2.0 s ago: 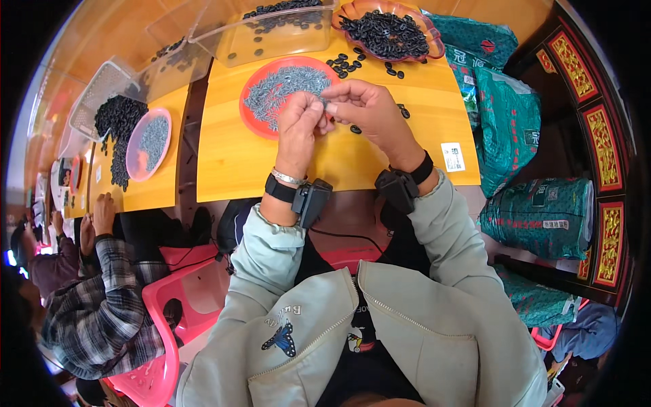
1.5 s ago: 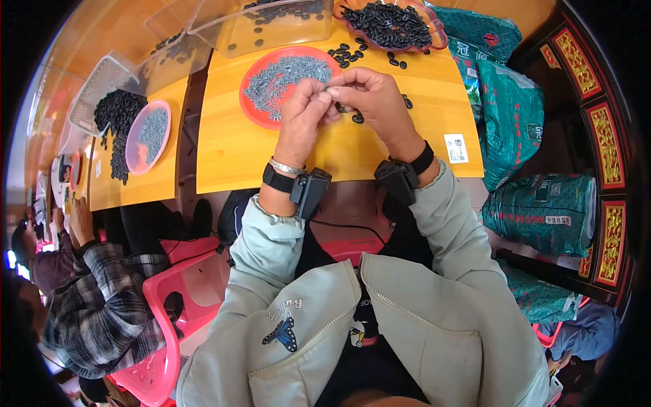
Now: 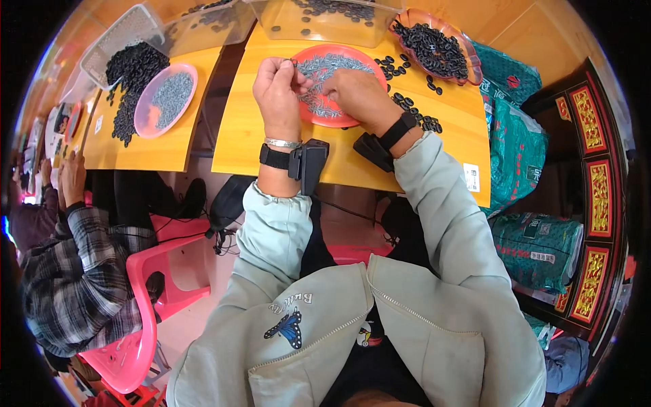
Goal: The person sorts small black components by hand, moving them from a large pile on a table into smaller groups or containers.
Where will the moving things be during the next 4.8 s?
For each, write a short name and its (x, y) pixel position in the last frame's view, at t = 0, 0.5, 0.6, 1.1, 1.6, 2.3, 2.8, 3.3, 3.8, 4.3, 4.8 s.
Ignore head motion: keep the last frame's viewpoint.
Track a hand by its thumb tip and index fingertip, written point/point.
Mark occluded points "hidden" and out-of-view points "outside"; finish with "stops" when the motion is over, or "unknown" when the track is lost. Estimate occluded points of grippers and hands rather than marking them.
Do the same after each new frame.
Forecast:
black oval plastic piece: (294, 62) (290, 61) (285, 60) (282, 60) (295, 62) (362, 94) (370, 103) (369, 102) (368, 103) stops
tiny silver metal spring: hidden hidden hidden hidden hidden (392, 89) (375, 97) (375, 97) (373, 99) (369, 100) (365, 100)
left hand: (286, 62)/(292, 67) (282, 60)/(287, 67) (277, 60)/(284, 65) (274, 60)/(282, 65) (288, 61)/(293, 68) (359, 96)/(362, 101) (367, 106)/(367, 109) stops
right hand: (332, 96)/(330, 91) (345, 88)/(347, 88) (352, 84)/(353, 83) (338, 94)/(339, 95) (338, 90)/(338, 88) (401, 88)/(393, 84) (385, 96)/(375, 97) (385, 95)/(377, 97) (381, 102)/(376, 102) (379, 102)/(376, 103) (375, 102)/(371, 104)

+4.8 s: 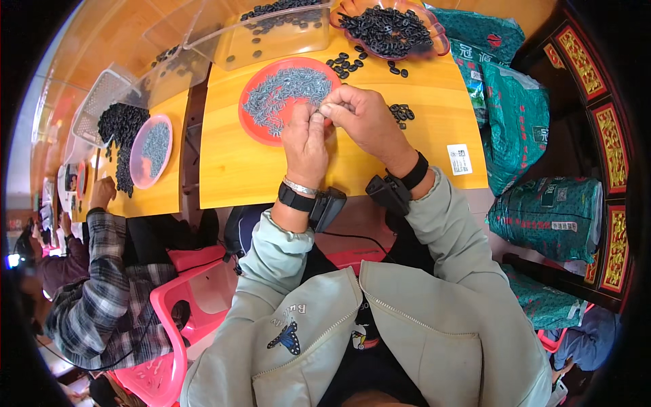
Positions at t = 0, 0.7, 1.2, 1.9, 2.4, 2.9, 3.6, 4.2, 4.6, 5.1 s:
black oval plastic piece: (317, 111) (311, 106) (323, 110) (324, 109) (263, 101) (274, 100) (307, 107) stops
black oval plastic piece: hidden hidden hidden hidden (359, 124) (352, 131) (331, 109) (328, 113) (324, 110) (324, 108)
tiny silver metal spring: (318, 109) (330, 95) (327, 105) (325, 108) hidden hidden hidden hidden hidden hidden
left hand: (317, 113)/(320, 118) (309, 109)/(314, 112) (321, 113)/(324, 120) (326, 112)/(326, 118) (259, 102)/(265, 105) (270, 103)/(275, 105) (303, 107)/(308, 112) (309, 109)/(316, 109) (302, 112)/(311, 109) (303, 111)/(311, 109)
right hand: (328, 109)/(327, 111) (340, 97)/(330, 93) (335, 103)/(327, 102) (334, 108)/(333, 111) (366, 123)/(364, 119) (360, 127)/(357, 123) (341, 114)/(332, 106) (337, 115)/(332, 101) (332, 114)/(326, 98) (331, 115)/(322, 103)

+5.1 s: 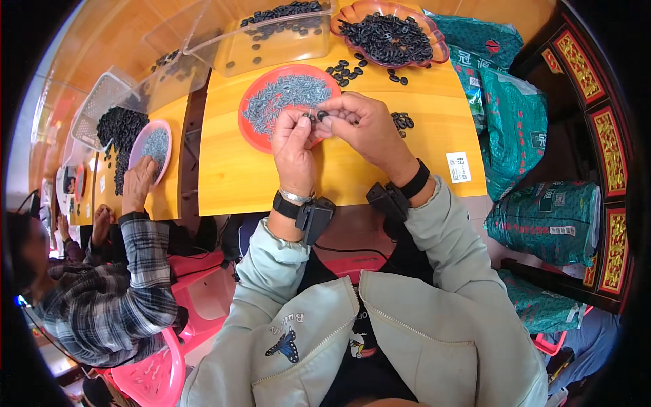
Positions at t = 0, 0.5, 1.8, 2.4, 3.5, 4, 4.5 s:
black oval plastic piece: (308, 116) (328, 121) (324, 120) (315, 123) stops
black oval plastic piece: (322, 115) (339, 107) (328, 115) (317, 116) stops
left hand: (301, 118)/(309, 116) (325, 123)/(329, 131) (321, 122)/(326, 130) (312, 121)/(316, 128) (313, 127)/(312, 130) (316, 131)/(307, 116) (320, 130)/(311, 113)
right hand: (329, 122)/(320, 110) (349, 106)/(336, 100) (338, 117)/(329, 112) (324, 131)/(315, 117) stops

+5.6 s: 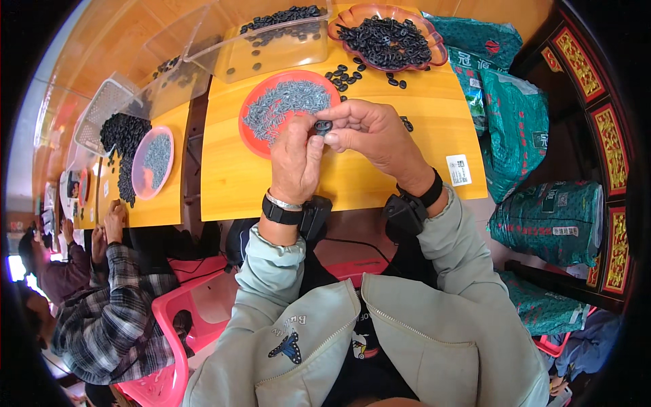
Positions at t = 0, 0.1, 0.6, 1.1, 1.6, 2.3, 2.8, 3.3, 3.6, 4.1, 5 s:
black oval plastic piece: (321, 129) (323, 129) (325, 131) (322, 124) (333, 124) (344, 38) hidden hidden hidden hidden hidden
black oval plastic piece: (323, 125) (325, 125) (326, 128) (323, 121) (334, 122) (344, 37) hidden hidden hidden hidden hidden
black oval plastic piece: hidden hidden hidden hidden hidden hidden hidden hidden (353, 112) (339, 104) (310, 121)
left hand: (319, 135)/(316, 121) (321, 135)/(317, 121) (324, 137)/(320, 123) (320, 130)/(316, 119) (321, 126)/(322, 120) (288, 108)/(292, 111) stops
right hand: (331, 137)/(318, 119) (333, 138)/(319, 118) (337, 135)/(324, 121) (332, 131)/(318, 117) (336, 132)/(328, 118) (352, 37)/(347, 33) (368, 114)/(365, 108) (365, 112)/(364, 105) (356, 115)/(356, 109) (343, 106)/(338, 101) (320, 123)/(309, 116)

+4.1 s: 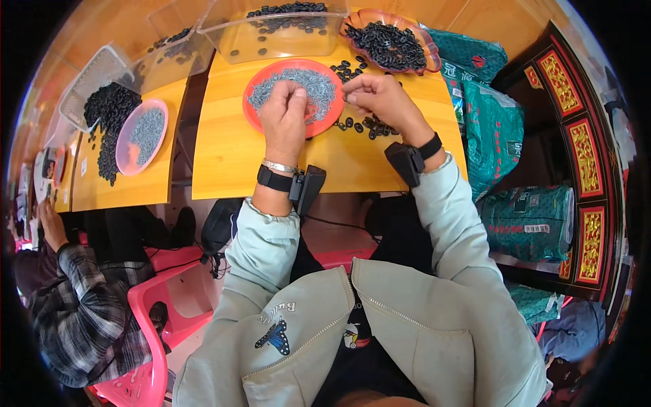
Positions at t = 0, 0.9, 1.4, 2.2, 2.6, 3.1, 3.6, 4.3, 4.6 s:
black oval plastic piece: (345, 96) (322, 106) (327, 107) (321, 107) (324, 104) hidden hidden (322, 111) (320, 110)
left hand: (299, 90)/(303, 95) (311, 105)/(318, 109) (320, 106)/(327, 111) (318, 109)/(322, 114) (324, 108)/(324, 112) (317, 109)/(323, 111) (321, 112)/(319, 116) (312, 106)/(325, 114) (311, 104)/(322, 105)
right hand: (349, 98)/(343, 94) (332, 108)/(321, 101) (338, 110)/(329, 105) (329, 114)/(319, 110) (331, 107)/(326, 106) (334, 105)/(324, 102) (330, 105)/(327, 109) (332, 107)/(328, 106) (330, 109)/(322, 105)

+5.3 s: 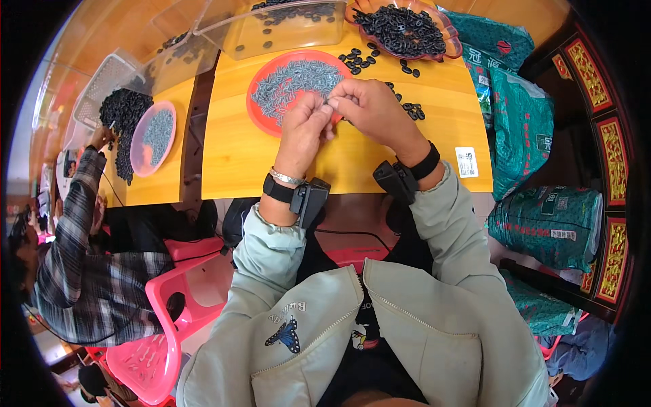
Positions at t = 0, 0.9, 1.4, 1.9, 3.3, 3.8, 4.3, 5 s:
black oval plastic piece: (327, 102) (263, 85) (258, 83) (253, 84) (246, 87) (246, 86) (256, 85) (312, 91)
left hand: (328, 107)/(329, 115) (258, 87)/(264, 89) (256, 86)/(261, 88) (249, 86)/(255, 88) (241, 89)/(247, 92) (241, 88)/(248, 90) (250, 87)/(257, 90) (311, 91)/(316, 96)
right hand: (335, 102)/(336, 106) (325, 95)/(323, 92) (309, 89)/(313, 88) (299, 95)/(291, 94) (300, 100)/(298, 96) (307, 94)/(307, 90) (306, 102)/(304, 102) (353, 78)/(347, 74)

